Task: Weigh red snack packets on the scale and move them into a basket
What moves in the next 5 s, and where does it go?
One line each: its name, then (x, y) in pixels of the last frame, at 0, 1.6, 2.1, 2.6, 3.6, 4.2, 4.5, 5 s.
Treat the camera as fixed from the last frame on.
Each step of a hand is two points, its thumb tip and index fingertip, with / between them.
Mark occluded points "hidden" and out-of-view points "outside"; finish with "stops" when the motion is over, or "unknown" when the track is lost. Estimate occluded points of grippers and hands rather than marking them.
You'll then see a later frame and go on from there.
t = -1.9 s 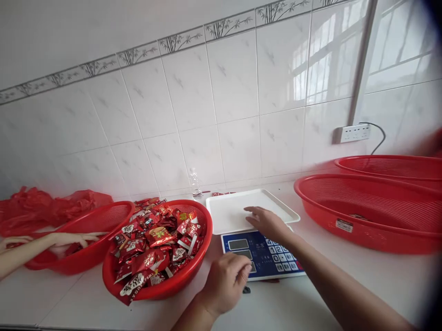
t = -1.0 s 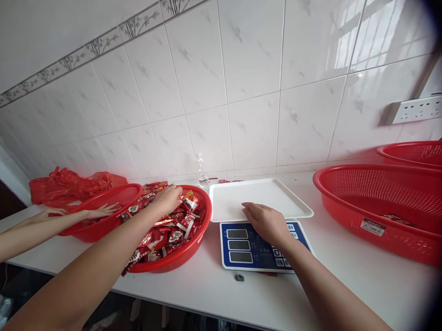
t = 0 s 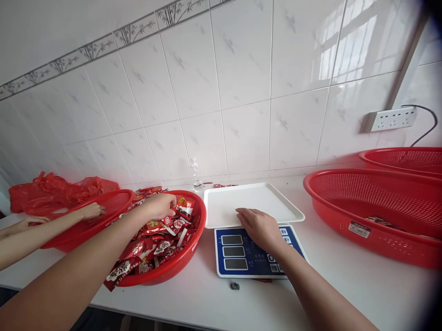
dark red snack packet with white logo: hidden hidden hidden hidden (199, 206) (230, 211) stops
left hand: (174, 212)/(174, 208) (191, 231)/(195, 226) (167, 213)/(167, 213) (179, 226)/(180, 223) (196, 197)/(200, 199) (220, 194)/(224, 192) (200, 190)/(205, 191) (195, 215)/(195, 205)

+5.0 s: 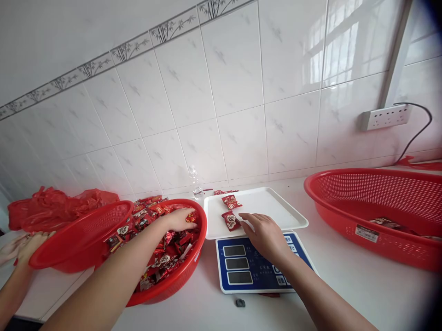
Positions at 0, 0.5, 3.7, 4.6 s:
left hand: (196, 226)/(196, 215) (169, 235)/(171, 233) unknown

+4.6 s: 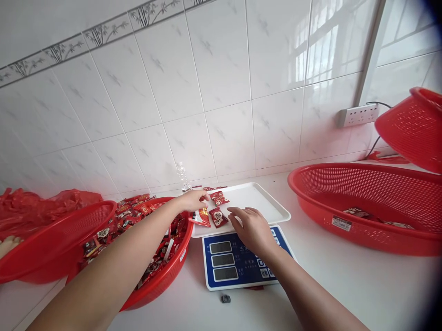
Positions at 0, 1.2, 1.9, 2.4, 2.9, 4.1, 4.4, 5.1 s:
red and yellow snack packet: (200, 217) (208, 221) stops
left hand: (206, 206)/(210, 203) (226, 203)/(226, 199) (200, 200)/(201, 195) (176, 234)/(181, 225) (164, 232)/(170, 224) (171, 230)/(174, 228) (169, 220)/(170, 221) (206, 195)/(207, 192)

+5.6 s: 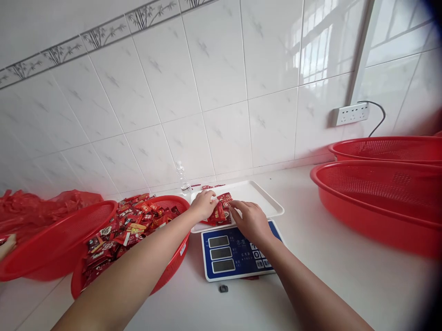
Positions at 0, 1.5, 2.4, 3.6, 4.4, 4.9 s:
bunch of red snack packets: hidden (224, 207) (221, 211) (198, 213) (200, 199) (268, 170)
left hand: (216, 200)/(217, 197) (225, 200)/(227, 195) (223, 193)/(225, 202) (206, 252)/(212, 246) (208, 250)/(216, 244) (210, 251)/(218, 245)
right hand: (232, 207)/(227, 204) (230, 212)/(231, 222) (235, 206)/(233, 212) (203, 218)/(207, 200) (201, 204)/(205, 193) (263, 174)/(271, 166)

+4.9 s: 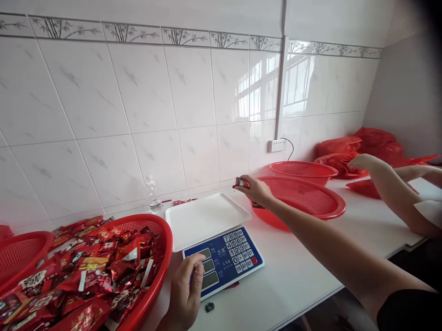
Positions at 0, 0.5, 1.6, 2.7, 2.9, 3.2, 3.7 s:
bunch of red snack packets: (242, 183) (275, 204) stops
left hand: (199, 266)/(205, 259) (203, 266)/(209, 260) (162, 260)/(164, 246) (153, 247)/(151, 248) (150, 238)/(145, 245) (147, 227)/(137, 234) (181, 207)/(179, 216)

